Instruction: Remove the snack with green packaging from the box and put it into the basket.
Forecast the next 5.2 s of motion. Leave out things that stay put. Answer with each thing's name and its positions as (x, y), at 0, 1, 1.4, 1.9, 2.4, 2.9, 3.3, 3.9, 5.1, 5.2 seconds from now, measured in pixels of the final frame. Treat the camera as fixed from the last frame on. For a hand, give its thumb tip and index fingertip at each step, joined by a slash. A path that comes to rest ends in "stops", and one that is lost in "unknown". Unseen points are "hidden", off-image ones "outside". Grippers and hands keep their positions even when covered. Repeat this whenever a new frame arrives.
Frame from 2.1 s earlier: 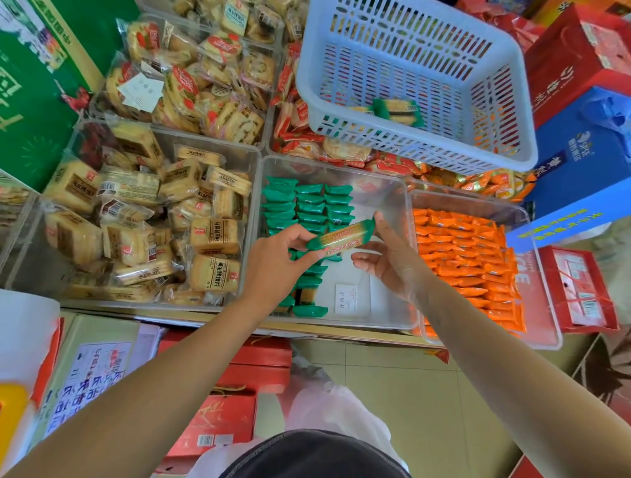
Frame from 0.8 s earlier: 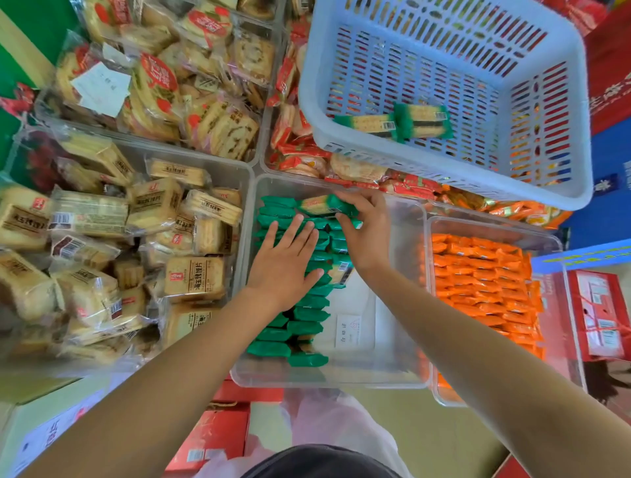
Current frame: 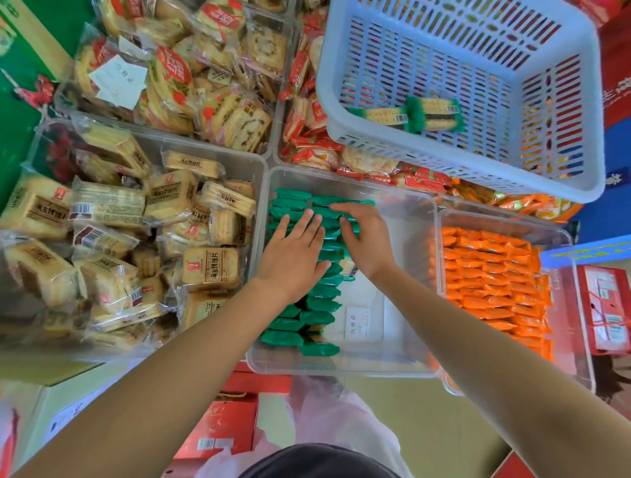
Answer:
green-wrapped cracker packet: (281, 338) (288, 332) (308, 314) (309, 343) (306, 347) (303, 337) (302, 346) (305, 355) (278, 371) (278, 371)
left hand: (330, 254)/(321, 218) (271, 357)/(267, 309) (281, 356)/(272, 300) (282, 365)/(283, 331) (278, 365)/(273, 321) (271, 345)/(264, 338) (271, 349)/(255, 349) (267, 364)/(261, 362) (254, 364)/(267, 327) (256, 366)/(274, 334)
right hand: (346, 219)/(332, 207) (301, 330)/(299, 331) (347, 301)/(344, 310) (346, 317)/(348, 336) (344, 323)/(333, 311) (348, 329)/(344, 331) (347, 332)/(351, 333) (333, 342)/(333, 315) (301, 330)/(293, 328) (304, 319)/(297, 316)

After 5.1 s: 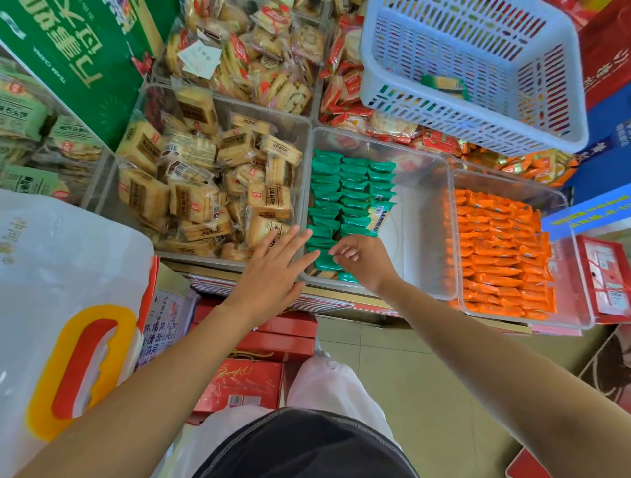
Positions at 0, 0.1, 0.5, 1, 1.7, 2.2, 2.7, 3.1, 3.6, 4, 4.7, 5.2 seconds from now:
green-wrapped cracker packet: hidden (325, 253) (324, 253) (350, 223) (357, 244) (359, 241) (359, 238) (364, 247) (359, 230) (336, 247) (330, 260) (330, 260)
left hand: (301, 278)/(313, 247) (303, 281)/(318, 253) (305, 284)/(315, 260) (324, 265)/(317, 233) (319, 245)/(329, 239) (343, 252)/(334, 233) (334, 244)/(318, 250) (335, 258)/(326, 252) (336, 276)/(318, 260) (328, 283)/(314, 275) (327, 277)/(314, 261) (325, 276)/(313, 263)
right hand: (339, 256)/(332, 255) (341, 248)/(336, 246) (329, 254)/(332, 252) (381, 215)/(384, 219) (385, 229)/(377, 227) (394, 227)/(379, 218) (393, 234)/(397, 244) (382, 228)/(374, 230) (371, 228)/(374, 211) (335, 255)/(327, 238) (332, 242)/(330, 238) (329, 244)/(330, 242)

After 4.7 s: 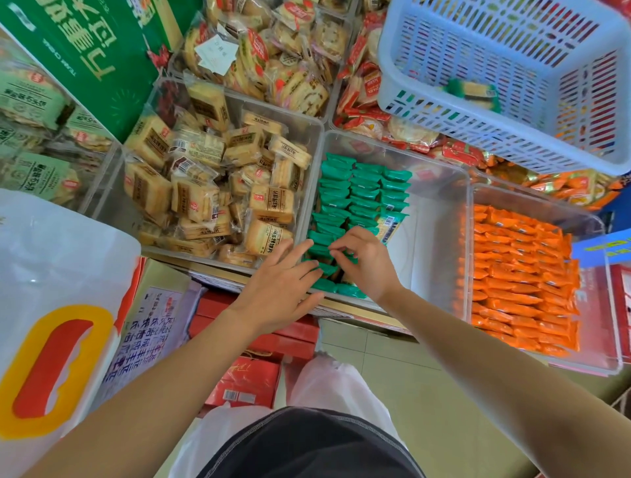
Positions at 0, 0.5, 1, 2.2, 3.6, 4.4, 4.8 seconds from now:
green-wrapped cracker packet: (322, 252) (324, 252) (363, 230) (361, 248) (350, 235) (335, 258) (325, 260)
left hand: (322, 289)/(313, 269) (321, 287)/(311, 271) (326, 280)/(317, 274) (350, 265)/(339, 238) (333, 290)/(312, 275) (323, 286)/(318, 260) (326, 284)/(311, 267)
right hand: (334, 252)/(332, 248) (331, 253)/(332, 251) (395, 221)/(396, 227) (401, 237)/(390, 219) (369, 235)/(372, 220) (333, 262)/(326, 258) (331, 244)/(332, 232)

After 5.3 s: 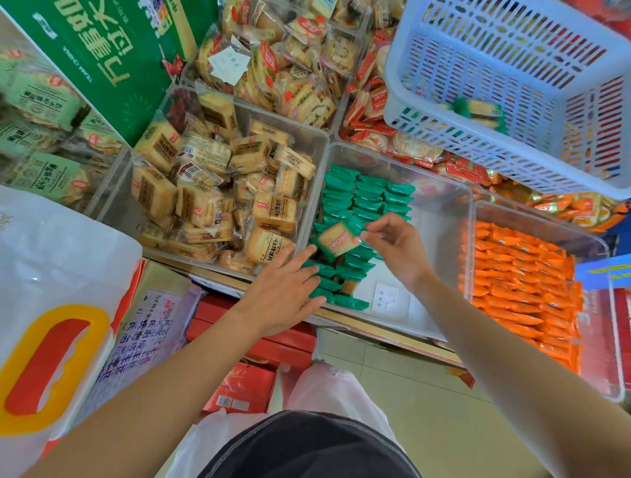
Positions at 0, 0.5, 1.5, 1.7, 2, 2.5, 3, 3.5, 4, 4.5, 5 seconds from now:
green-wrapped cracker packet: (339, 239) (364, 254) (355, 276) (355, 272) (350, 261) (364, 242) (334, 251) (328, 253) stops
green-wrapped cracker packet: hidden hidden hidden hidden hidden hidden hidden (326, 241) (329, 241) (340, 231) (359, 243)
left hand: (324, 295)/(313, 278) (339, 244)/(339, 242) (325, 255)/(335, 264) (330, 271)/(336, 261) (332, 272)/(328, 261) (322, 276)/(320, 256) (313, 287)/(311, 256) (313, 286)/(312, 257) (312, 284)/(315, 250) (314, 285)/(315, 254) (335, 244)/(331, 238)
right hand: (361, 237)/(368, 234) (390, 247)/(390, 250) (390, 269)/(386, 268) (393, 265)/(386, 265) (394, 248)/(381, 256) (383, 237)/(391, 229) (332, 258)/(329, 247) (330, 251)/(326, 250) (342, 254)/(341, 241) (362, 217)/(360, 218) (397, 229)/(390, 231)

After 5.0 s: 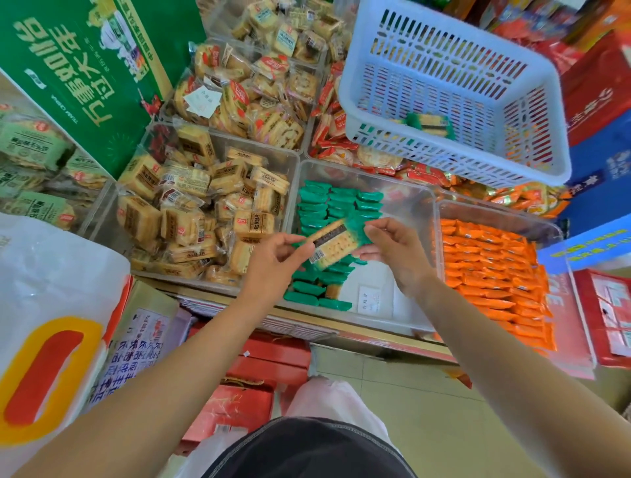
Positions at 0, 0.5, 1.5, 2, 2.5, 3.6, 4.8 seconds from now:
green-wrapped cracker packet: (332, 243) (326, 261) (336, 270) (340, 237) (324, 231) (312, 254) hidden
green-wrapped cracker packet: hidden hidden hidden hidden hidden (313, 241) (337, 231)
left hand: (311, 247)/(308, 242) (316, 286)/(305, 245) (315, 291)/(310, 284) (305, 272)/(303, 256) (315, 271)/(298, 262) (310, 272)/(297, 258) (318, 232)/(305, 224)
right hand: (366, 228)/(360, 231) (358, 245)/(353, 250) (361, 250)/(348, 264) (355, 238)/(360, 219) (340, 232)/(337, 212) (321, 243)/(321, 235) (364, 231)/(372, 232)

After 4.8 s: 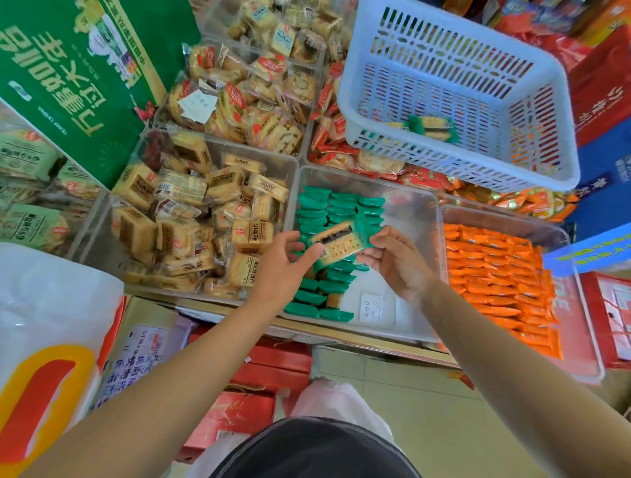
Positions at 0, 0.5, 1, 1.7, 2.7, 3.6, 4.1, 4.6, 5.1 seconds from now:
green-wrapped cracker packet: (337, 242) (338, 268) (333, 271) (321, 265) (341, 229) (321, 252) (314, 261) hidden hidden
green-wrapped cracker packet: hidden hidden hidden hidden hidden (313, 237) (316, 248) (317, 237) (343, 225)
left hand: (318, 244)/(304, 234) (302, 268)/(312, 263) (315, 283)/(307, 263) (300, 272)/(293, 263) (309, 279)/(298, 253) (305, 277)/(294, 272) (308, 279)/(299, 263) (310, 278)/(299, 266) (301, 238)/(303, 222)
right hand: (366, 241)/(373, 243) (369, 244)/(361, 248) (367, 244)/(343, 247) (351, 260)/(354, 263) (357, 229)/(359, 209) (322, 261)/(314, 247) (324, 255)/(323, 247) (336, 226)/(335, 226) (374, 221)/(371, 225)

